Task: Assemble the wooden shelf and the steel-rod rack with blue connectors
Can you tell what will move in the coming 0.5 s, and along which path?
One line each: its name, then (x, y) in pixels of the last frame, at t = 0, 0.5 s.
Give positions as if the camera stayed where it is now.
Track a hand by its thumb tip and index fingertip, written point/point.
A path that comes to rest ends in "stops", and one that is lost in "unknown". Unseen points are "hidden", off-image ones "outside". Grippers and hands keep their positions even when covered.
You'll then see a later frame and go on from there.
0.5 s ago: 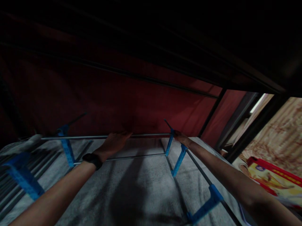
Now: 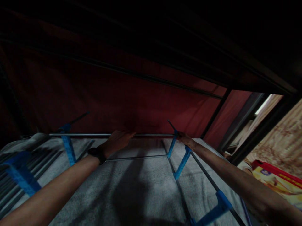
gray steel rod: (113, 136) (127, 139)
right hand: (177, 140)/(173, 135) (174, 138)/(171, 128)

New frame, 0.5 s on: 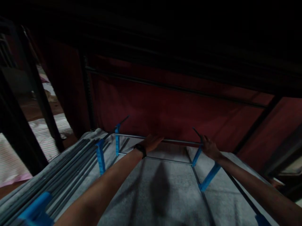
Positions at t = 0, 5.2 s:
steel-rod rack frame with blue connectors: (209, 178) outside
right hand: (201, 146)/(198, 135) outside

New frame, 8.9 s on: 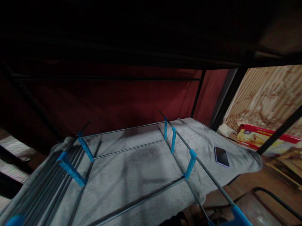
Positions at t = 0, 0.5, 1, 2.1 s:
steel-rod rack frame with blue connectors: (144, 198) (144, 198) hidden (177, 144)

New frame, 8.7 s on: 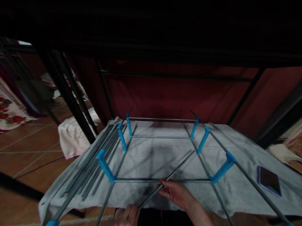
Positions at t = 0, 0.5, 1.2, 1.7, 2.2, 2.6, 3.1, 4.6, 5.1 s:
steel-rod rack frame with blue connectors: (156, 181) (156, 181) (152, 183) (156, 182) (160, 181) (154, 183) hidden (155, 184) (189, 179)
gray steel rod: (165, 180) (162, 175) (158, 167) (148, 172) (197, 161) (178, 162) (176, 162) (173, 159) (158, 156)

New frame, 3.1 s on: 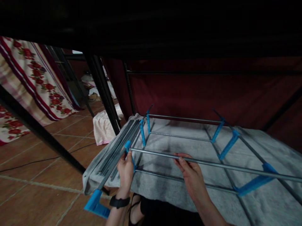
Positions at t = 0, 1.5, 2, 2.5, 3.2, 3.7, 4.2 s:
steel-rod rack frame with blue connectors: hidden (176, 179) (215, 182) (215, 182) (232, 185) (237, 185) (237, 186)
gray steel rod: (201, 162) (195, 158) (181, 153) (195, 154) (198, 154) (200, 156) (197, 158)
right hand: (181, 159)/(179, 157) (179, 156)/(177, 155) (182, 154)/(180, 151) (197, 182)/(191, 181) (273, 174)/(267, 172) (278, 176)/(271, 172) (277, 176)/(269, 173)

